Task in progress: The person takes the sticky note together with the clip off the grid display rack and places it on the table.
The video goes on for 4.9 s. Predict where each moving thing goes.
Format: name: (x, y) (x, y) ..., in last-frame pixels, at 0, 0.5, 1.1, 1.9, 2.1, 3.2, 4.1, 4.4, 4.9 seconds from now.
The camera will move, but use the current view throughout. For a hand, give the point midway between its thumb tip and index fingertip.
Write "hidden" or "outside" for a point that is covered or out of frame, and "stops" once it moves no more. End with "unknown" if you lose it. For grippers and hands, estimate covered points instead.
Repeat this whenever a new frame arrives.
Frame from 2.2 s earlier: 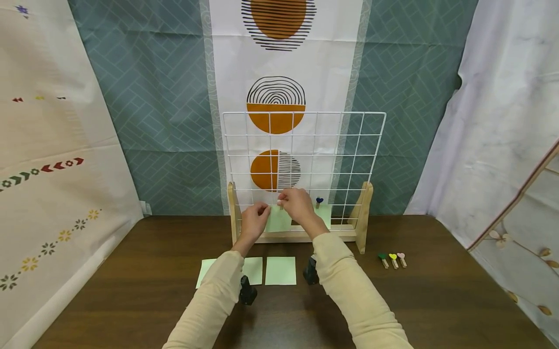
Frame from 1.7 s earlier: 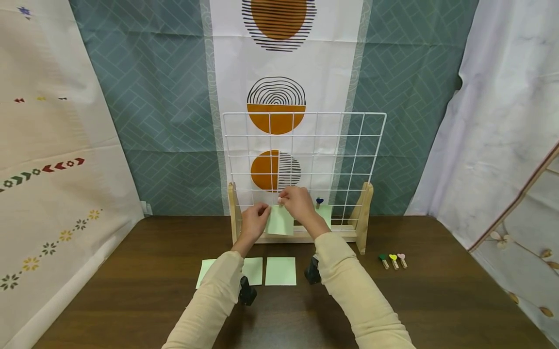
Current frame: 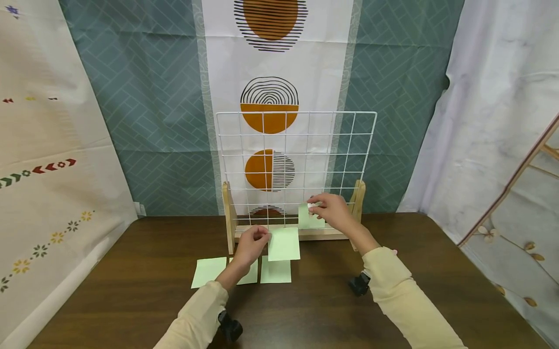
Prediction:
light green sticky note: (284, 243) (294, 254) (307, 263) (310, 262) (308, 263) stops
white heart wooden clip: (312, 208) (330, 216) (362, 224) (397, 235) (400, 243) (404, 253) stops
left hand: (267, 236) (279, 244) (290, 256) (293, 256) (292, 257) (292, 257) (288, 251) (285, 246) (282, 232)
right hand: (306, 207) (326, 214) (357, 220) (394, 232) (397, 240) (402, 248) (391, 237) (377, 229) (354, 215)

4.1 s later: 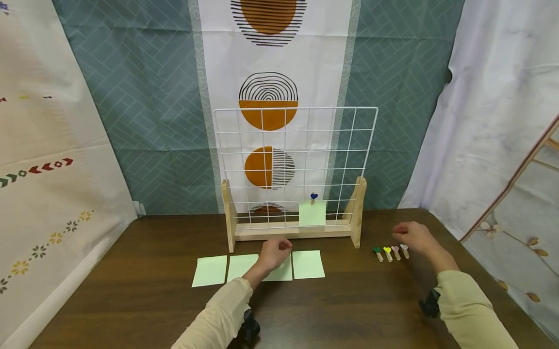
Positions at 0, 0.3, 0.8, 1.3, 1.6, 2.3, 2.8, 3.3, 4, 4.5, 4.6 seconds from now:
left hand: (288, 249) (285, 244) (282, 230) (288, 217) (292, 213) (297, 213) (299, 209) (297, 208) (297, 208) (299, 211) (299, 213)
right hand: (392, 234) (378, 226) (355, 213) (327, 199) (316, 194) (310, 193) stops

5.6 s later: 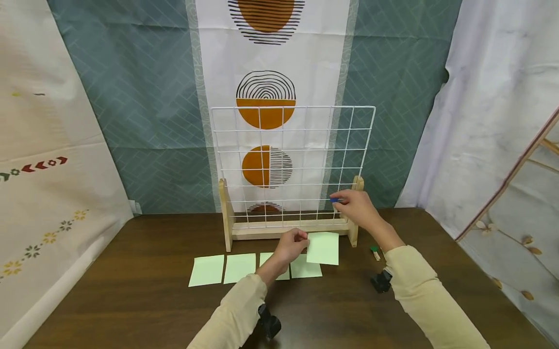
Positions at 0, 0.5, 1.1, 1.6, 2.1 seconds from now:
light green sticky note: (323, 248) (335, 260) stops
blue heart wooden clip: (335, 204) (365, 221) (399, 233) (408, 239) (409, 247)
left hand: (306, 241) (318, 254) stops
right hand: (331, 201) (361, 218) (396, 229) (407, 236) (409, 243)

